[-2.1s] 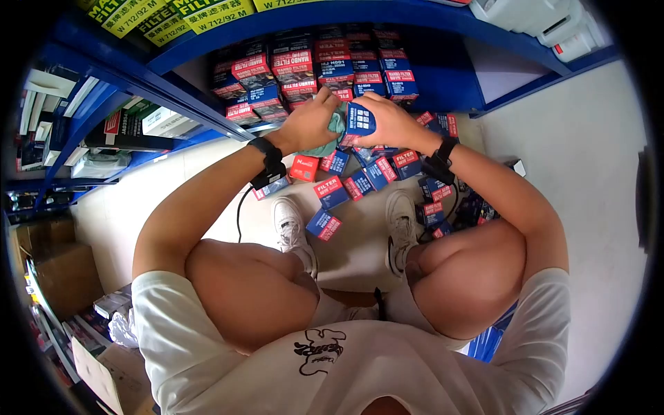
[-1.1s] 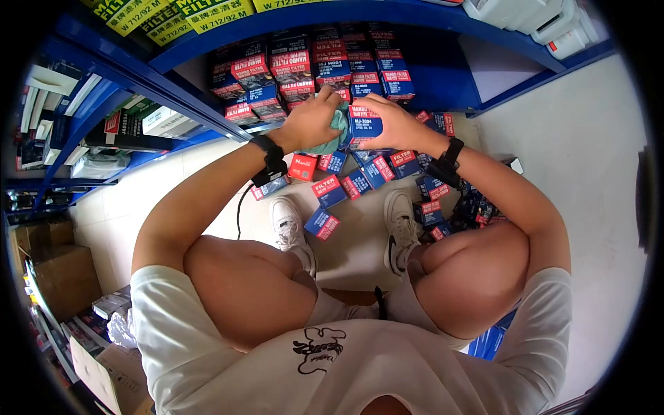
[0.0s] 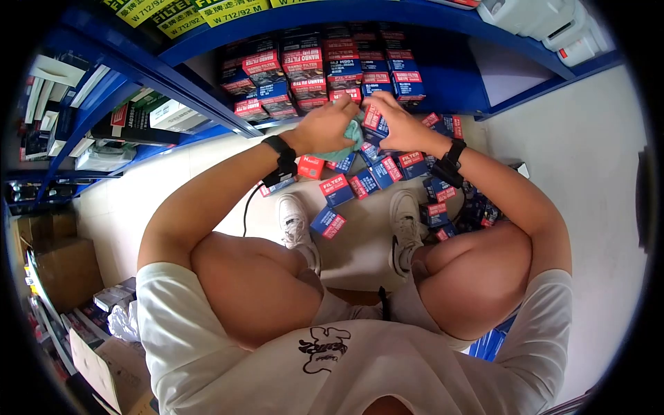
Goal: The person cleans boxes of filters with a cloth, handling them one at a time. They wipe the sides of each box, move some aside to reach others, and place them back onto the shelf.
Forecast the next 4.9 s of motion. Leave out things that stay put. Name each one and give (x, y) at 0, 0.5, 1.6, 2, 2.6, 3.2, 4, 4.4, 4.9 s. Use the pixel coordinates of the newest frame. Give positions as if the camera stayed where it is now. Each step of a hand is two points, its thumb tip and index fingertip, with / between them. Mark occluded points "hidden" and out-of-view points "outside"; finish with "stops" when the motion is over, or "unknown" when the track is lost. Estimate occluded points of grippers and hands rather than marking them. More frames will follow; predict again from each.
green cleaning cloth: (348, 140) (343, 136) (349, 137) (322, 140) (277, 144) (262, 168) (242, 158) (236, 155) (242, 163)
blue and red filter box: (376, 121) (371, 122) (371, 121) (356, 124) (301, 121) (269, 143) (262, 153) (254, 127) (249, 119)
left hand: (348, 140)/(354, 110) (344, 132)/(346, 103) (346, 139)/(350, 108) (321, 137)/(322, 107) (278, 141)/(279, 107) (259, 164)/(261, 135) (245, 158)/(241, 133) (238, 159)/(228, 134) (241, 174)/(245, 145)
right hand: (381, 139)/(363, 100) (380, 140)/(362, 101) (372, 136)/(361, 98) (369, 141)/(348, 103) (316, 144)/(282, 114) (279, 169)/(258, 123) (277, 167)/(247, 134) (257, 142)/(241, 107) (253, 134)/(238, 103)

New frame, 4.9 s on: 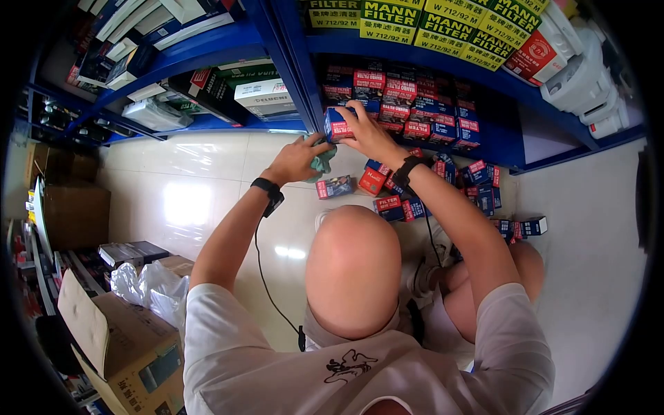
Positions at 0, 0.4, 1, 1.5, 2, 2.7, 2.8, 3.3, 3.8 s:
green cleaning cloth: (322, 161) (319, 157) (324, 155) (329, 144) (329, 146) (331, 151) (332, 150) (344, 159) (404, 152)
blue and red filter box: (340, 123) (334, 122) (336, 117) (336, 105) (335, 102) (337, 93) (337, 93) (344, 78) (344, 78)
left hand: (317, 170)/(329, 146) (312, 171)/(326, 143) (320, 164)/(328, 135) (327, 152)/(329, 123) (328, 151)/(328, 120) (334, 147)/(332, 105) (335, 147)/(332, 105) (344, 158)/(352, 130) (397, 156)/(414, 130)
right hand: (343, 138)/(339, 106) (340, 136)/(334, 109) (343, 130)/(340, 106) (349, 138)/(344, 132) (350, 132)/(343, 117) (356, 132)/(346, 107) (356, 135)/(346, 109) (381, 145)/(370, 132) (449, 143)/(446, 132)

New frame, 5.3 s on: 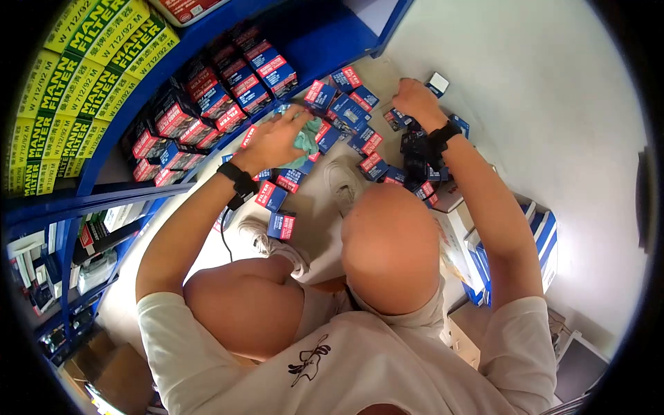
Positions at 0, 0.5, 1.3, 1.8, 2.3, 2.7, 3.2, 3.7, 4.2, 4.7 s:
green cleaning cloth: (306, 141) (333, 127) (314, 121) (262, 149) (238, 159) (246, 152) (289, 129) stops
blue and red filter box: (396, 117) (396, 117) (396, 117) (396, 117) (396, 117) (396, 117) (396, 117) (392, 117) (388, 113) (357, 96)
blue and red filter box with picture: hidden hidden (434, 120) (308, 123) (265, 160) (277, 171) stops
left hand: (300, 147)/(310, 115) (327, 132)/(339, 103) (312, 129)/(317, 96) (262, 152)/(257, 123) (239, 161)/(231, 136) (245, 157)/(239, 128) (286, 137)/(286, 107) (288, 139)/(287, 110) (288, 135)/(287, 107) (284, 136)/(280, 106)
right hand: (399, 91)/(401, 86) (436, 112)/(445, 106) (429, 108)/(448, 96) (320, 135)/(303, 99) (278, 166)/(258, 143) (285, 140)/(276, 132) (370, 104)/(372, 101) (389, 107)/(399, 101) (377, 103)/(393, 96) (359, 94)/(367, 85)

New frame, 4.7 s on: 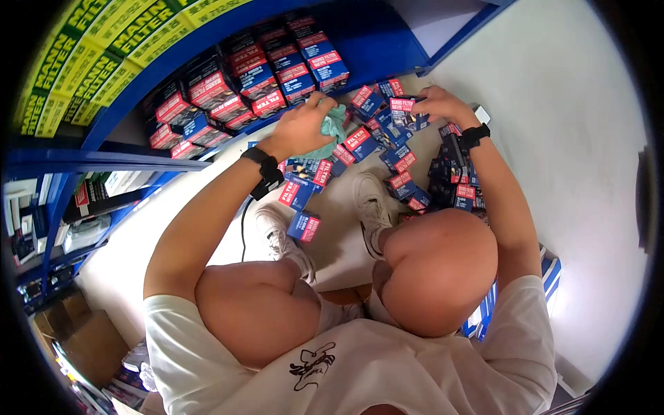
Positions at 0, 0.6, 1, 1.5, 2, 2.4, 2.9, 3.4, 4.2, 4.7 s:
green cleaning cloth: (332, 129) (284, 130) (265, 128) (259, 131) (267, 128) (276, 131) (277, 136) (280, 130) (286, 128) (288, 121)
blue and red filter box: (409, 112) (310, 103) (279, 104) (272, 110) (281, 110) (290, 113) (291, 112) (295, 107) (300, 103) (304, 103)
left hand: (329, 135)/(332, 103) (283, 134)/(282, 95) (261, 138)/(255, 95) (257, 141)/(245, 101) (267, 135)/(255, 100) (273, 132)/(266, 96) (273, 130)/(263, 93) (277, 127)/(267, 92) (282, 134)/(273, 94) (285, 125)/(281, 84)
right hand: (412, 110)/(418, 103) (336, 116)/(304, 78) (288, 128)/(272, 84) (282, 134)/(265, 93) (288, 132)/(274, 93) (297, 139)/(287, 102) (297, 136)/(283, 95) (302, 130)/(285, 83) (305, 130)/(291, 83) (310, 127)/(294, 84)

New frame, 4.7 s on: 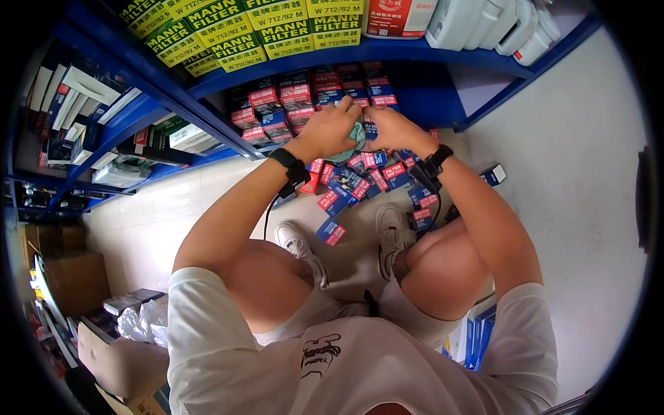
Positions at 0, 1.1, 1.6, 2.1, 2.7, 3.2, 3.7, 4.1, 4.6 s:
green cleaning cloth: (355, 136) (349, 151) (342, 149) (355, 140) (350, 138) (355, 137) (349, 131) stops
left hand: (351, 139)/(357, 109) (345, 152)/(347, 121) (339, 149)/(344, 119) (350, 144)/(358, 116) (344, 138)/(350, 110) (348, 136)/(353, 109) (344, 132)/(346, 103) (342, 138)/(345, 108) (345, 138)/(347, 108)

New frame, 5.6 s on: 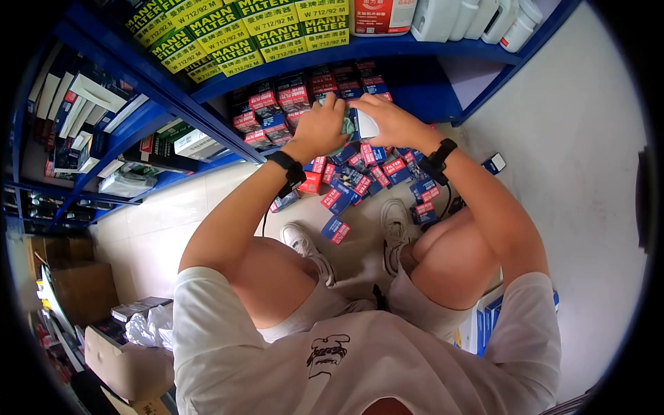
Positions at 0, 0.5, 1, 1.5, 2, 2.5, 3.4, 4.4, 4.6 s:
green cleaning cloth: (347, 126) (340, 125) (344, 133) (346, 129) (334, 126) (352, 135) (341, 130) (340, 134) (333, 125)
left hand: (342, 133)/(339, 104) (334, 132)/(335, 104) (341, 137)/(344, 107) (338, 134)/(342, 103) (325, 132)/(327, 105) (346, 141)/(344, 113) (337, 138)/(334, 109) (337, 137)/(337, 110) (331, 130)/(333, 103)

